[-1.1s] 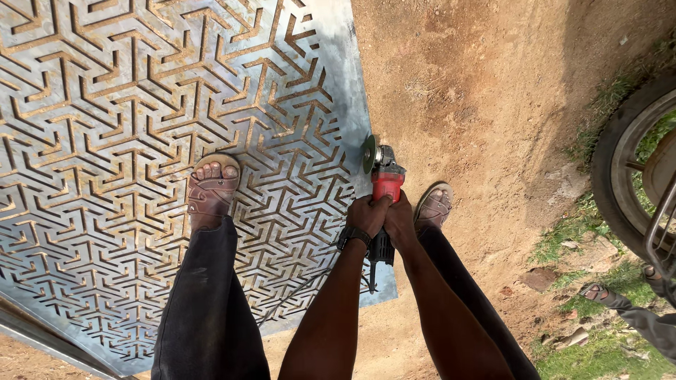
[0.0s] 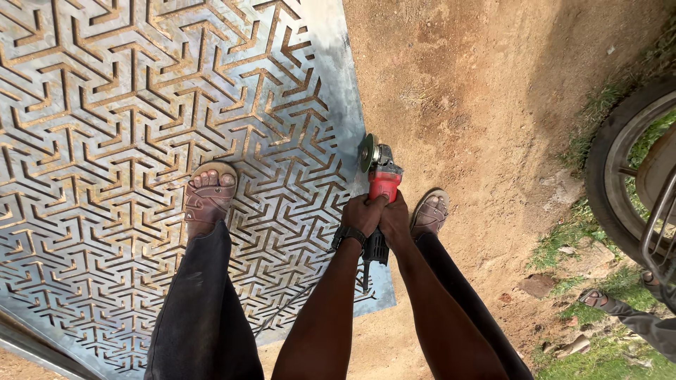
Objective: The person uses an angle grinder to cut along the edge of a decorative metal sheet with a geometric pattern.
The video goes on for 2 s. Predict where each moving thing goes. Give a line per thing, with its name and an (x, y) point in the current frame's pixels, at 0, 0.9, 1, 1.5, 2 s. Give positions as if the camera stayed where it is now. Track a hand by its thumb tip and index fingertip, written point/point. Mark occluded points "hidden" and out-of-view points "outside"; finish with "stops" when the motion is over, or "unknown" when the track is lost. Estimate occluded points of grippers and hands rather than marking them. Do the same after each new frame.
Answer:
left hand: (387, 196)/(377, 202) (387, 197)/(378, 203) (387, 197)/(378, 202) (389, 196)/(380, 199) (391, 209)/(381, 209)

